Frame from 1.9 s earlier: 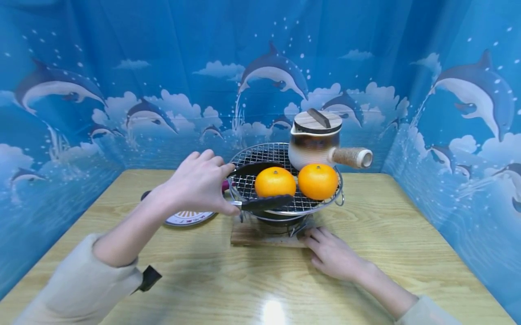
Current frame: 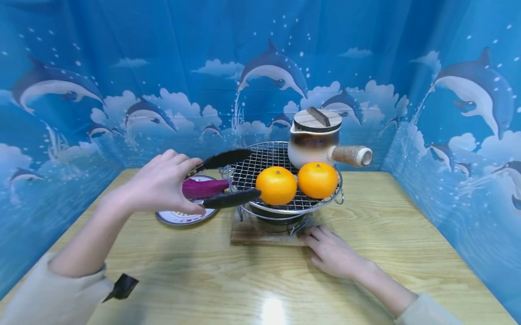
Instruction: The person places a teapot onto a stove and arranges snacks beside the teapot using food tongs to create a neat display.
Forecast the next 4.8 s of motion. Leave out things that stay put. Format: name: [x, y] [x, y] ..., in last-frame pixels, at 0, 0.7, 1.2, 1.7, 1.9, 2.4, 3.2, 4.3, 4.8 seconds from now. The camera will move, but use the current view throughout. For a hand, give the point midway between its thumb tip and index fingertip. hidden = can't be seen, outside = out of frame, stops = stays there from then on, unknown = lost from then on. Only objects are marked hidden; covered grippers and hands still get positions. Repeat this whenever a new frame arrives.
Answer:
metal tongs with black tips: [186, 186] [168, 183] [163, 184] [158, 186] [155, 187] [148, 189] [140, 191] stops
left hand: [202, 186] [185, 181] [178, 181] [171, 186] [169, 187] [162, 188] [151, 190] [157, 188] [157, 188]

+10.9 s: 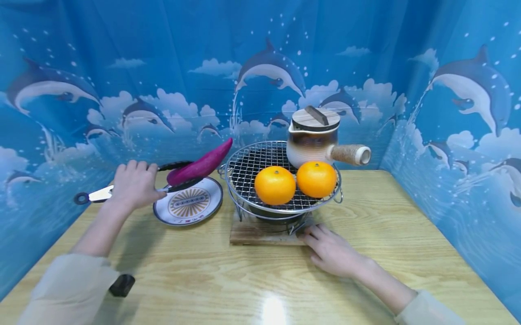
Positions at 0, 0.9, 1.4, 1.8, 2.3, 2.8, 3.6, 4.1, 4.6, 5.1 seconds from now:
metal tongs with black tips: [140, 184] [138, 175] [137, 169] [140, 164] [147, 159] [154, 155] [166, 152] [180, 152] [188, 152] [195, 153]
purple sweet potato: [200, 167] [203, 156] [205, 148] [210, 143] [218, 137] [227, 134] [242, 132] [251, 137] [255, 141] [258, 144]
left hand: [159, 182] [157, 172] [157, 166] [161, 161] [168, 155] [177, 152] [191, 149] [203, 150] [212, 152] [219, 154]

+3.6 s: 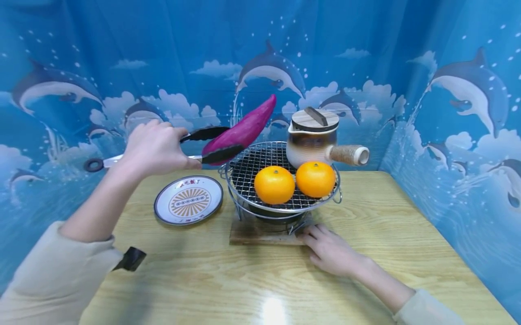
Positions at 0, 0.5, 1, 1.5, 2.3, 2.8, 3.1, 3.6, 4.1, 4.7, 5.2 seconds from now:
metal tongs with black tips: [168, 152] [181, 152] [189, 151] [196, 152] [202, 152] [204, 153] [205, 153] [206, 153] [206, 155] [201, 157] [192, 158]
purple sweet potato: [242, 133] [251, 137] [255, 141] [258, 144] [259, 146] [259, 148] [260, 149] [260, 150] [259, 152] [256, 158] [256, 158]
left hand: [192, 149] [204, 150] [212, 152] [220, 154] [222, 164] [224, 164] [225, 164] [227, 164] [226, 165] [223, 164] [215, 156]

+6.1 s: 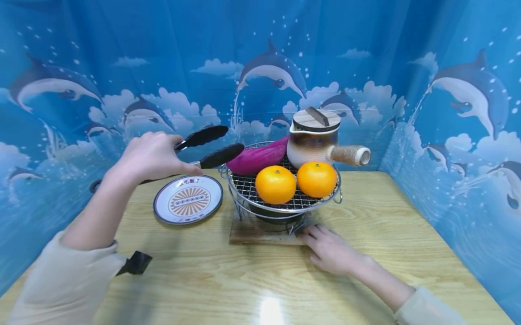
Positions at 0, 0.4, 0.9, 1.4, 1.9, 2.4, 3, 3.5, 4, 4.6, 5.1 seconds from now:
metal tongs with black tips: [171, 162] [160, 168] [144, 179] [155, 203] [162, 216] [167, 223] [173, 231] [171, 235] [171, 242] [178, 246] [181, 245]
left hand: [192, 155] [178, 157] [161, 170] [171, 196] [180, 214] [182, 219] [187, 230] [185, 235] [187, 244] [192, 247] [195, 245]

